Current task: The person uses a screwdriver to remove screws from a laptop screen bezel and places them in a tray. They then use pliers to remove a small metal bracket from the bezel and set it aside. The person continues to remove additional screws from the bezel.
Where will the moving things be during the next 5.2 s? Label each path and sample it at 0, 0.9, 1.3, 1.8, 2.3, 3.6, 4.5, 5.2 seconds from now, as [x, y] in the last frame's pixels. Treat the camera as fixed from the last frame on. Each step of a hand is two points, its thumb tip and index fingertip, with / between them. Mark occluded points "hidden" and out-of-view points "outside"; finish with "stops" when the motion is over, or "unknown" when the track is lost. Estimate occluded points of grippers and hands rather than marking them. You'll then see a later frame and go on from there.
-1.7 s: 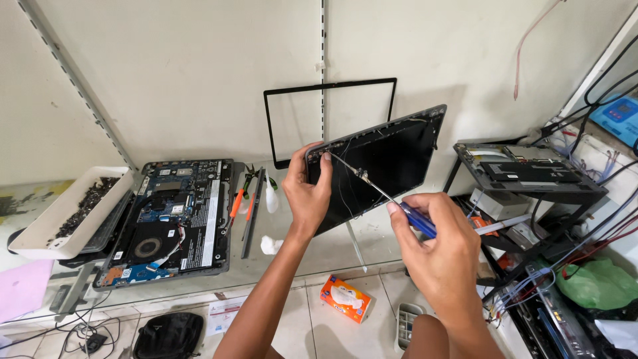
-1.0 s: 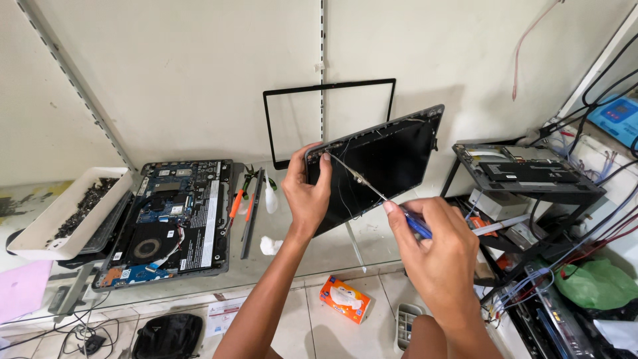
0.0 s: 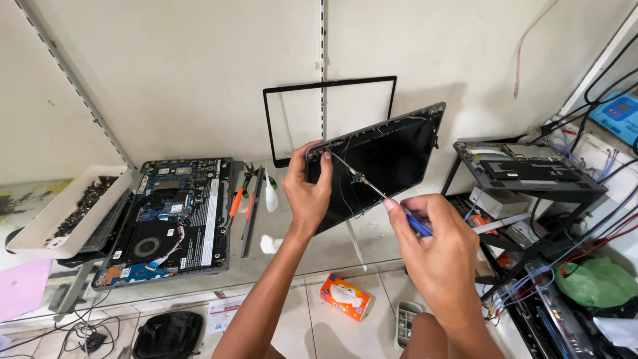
black laptop screen assembly: [378, 166] [377, 166] [378, 166] [382, 166] [390, 163] [376, 170] [376, 216] [371, 219]
blue-handled screwdriver: [384, 195] [381, 195] [382, 196] [488, 185] [343, 155] [484, 162] [466, 191] [447, 193]
left hand: [325, 155]/[321, 144] [325, 155]/[322, 144] [324, 155]/[321, 144] [327, 152]/[324, 145] [324, 153]/[324, 141] [304, 145]/[306, 133] [315, 186]/[299, 178] [310, 191]/[298, 184]
right hand: [392, 206]/[409, 212] [388, 206]/[409, 212] [389, 208]/[409, 213] [507, 214]/[493, 207] [334, 151]/[329, 145] [475, 177]/[468, 169] [450, 213]/[453, 209] [438, 214]/[439, 212]

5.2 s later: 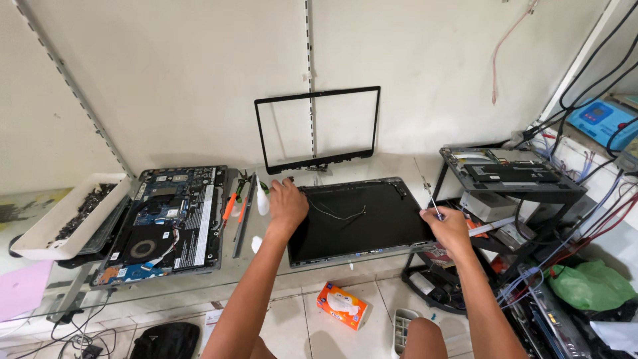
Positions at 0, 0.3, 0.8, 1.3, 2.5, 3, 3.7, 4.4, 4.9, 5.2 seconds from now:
blue-handled screwdriver: [430, 193] [427, 194] [358, 211] [256, 201] [396, 212] [396, 219] stops
white tray of screws: [75, 215] [75, 215] [75, 215] [84, 213] [341, 230] [334, 229] [335, 237] stops
left hand: [301, 194]/[290, 189] [295, 193]/[289, 191] [156, 190]/[107, 172] [103, 225]/[37, 205] [325, 255]/[314, 202] [313, 237]/[304, 201] [294, 234]/[298, 232] [301, 240]/[302, 247] [298, 226]/[294, 228] [299, 219]/[292, 223]
right hand: [422, 213]/[423, 212] [428, 211]/[427, 211] [357, 193]/[346, 185] [254, 219]/[243, 221] [381, 231]/[377, 225] [384, 234]/[382, 229] stops

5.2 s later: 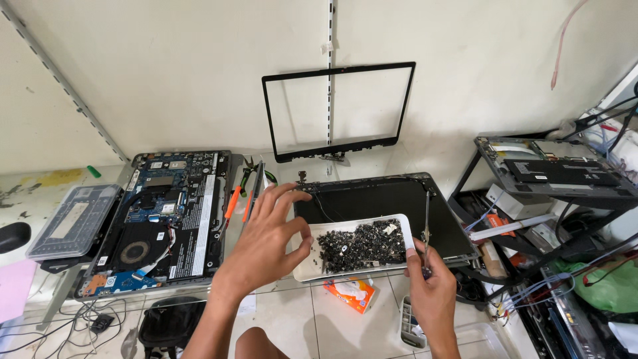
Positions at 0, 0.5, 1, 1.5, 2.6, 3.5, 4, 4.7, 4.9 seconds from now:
left hand: [312, 235]/[303, 239] [301, 247]/[303, 250] [311, 236]/[321, 232] [302, 232]/[314, 235] [342, 251]/[340, 243] [332, 237]/[324, 246] [340, 226]/[332, 244] [340, 230]/[336, 242] [344, 232]/[339, 236]

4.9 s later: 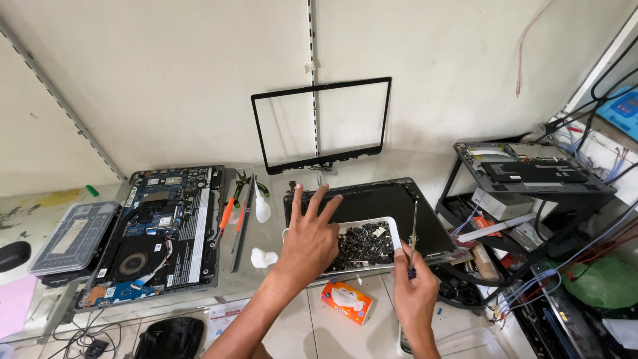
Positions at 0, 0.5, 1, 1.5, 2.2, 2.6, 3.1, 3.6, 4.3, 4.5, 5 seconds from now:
blue-handled screwdriver: [414, 239] [411, 238] [411, 237] [412, 236] [424, 149] [412, 132] [400, 140] [373, 191] [358, 200] [360, 193] [369, 186]
white tray of screws: [343, 246] [341, 247] [342, 246] [342, 246] [372, 177] [372, 164] [368, 163] stops
left hand: [331, 233]/[327, 237] [324, 235]/[321, 243] [334, 238]/[326, 246] [330, 238]/[326, 240] [284, 199]/[294, 207] [289, 193]/[291, 189] [295, 184]/[296, 182] [306, 171]/[311, 167] stops
right hand: [400, 254]/[398, 241] [399, 255]/[396, 243] [399, 255]/[398, 242] [400, 255]/[397, 243] [418, 182]/[415, 187] [412, 160]/[410, 162] [402, 158]/[403, 160] [381, 202]/[370, 188] [379, 218]/[365, 205] [384, 215]/[371, 194] [401, 192]/[398, 190]

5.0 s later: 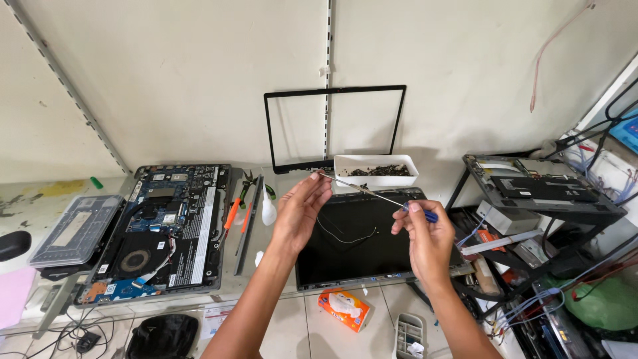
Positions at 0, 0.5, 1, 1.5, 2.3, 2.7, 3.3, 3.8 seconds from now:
blue-handled screwdriver: [381, 197] [390, 179] [369, 174] [362, 178] [355, 178] [357, 179] [327, 163] [319, 157]
left hand: [317, 176]/[322, 172] [310, 201]/[315, 186] [316, 222]/[320, 213] stops
right hand: [414, 206]/[410, 203] [415, 180]/[417, 177] [383, 166]/[384, 166] [381, 168]/[380, 168] [372, 164]/[373, 165] [372, 165]/[373, 165] [330, 149]/[333, 144] [315, 143]/[327, 136]

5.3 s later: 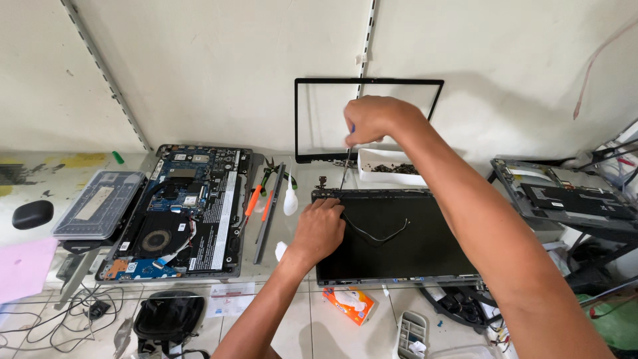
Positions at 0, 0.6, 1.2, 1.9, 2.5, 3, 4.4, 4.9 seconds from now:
right hand: [349, 147]/[365, 143] [343, 136]/[361, 137] [346, 145]/[365, 144] [334, 138]/[358, 137] [343, 135]/[361, 130] [339, 139]/[361, 136] [348, 144]/[355, 140] [350, 144]/[357, 139]

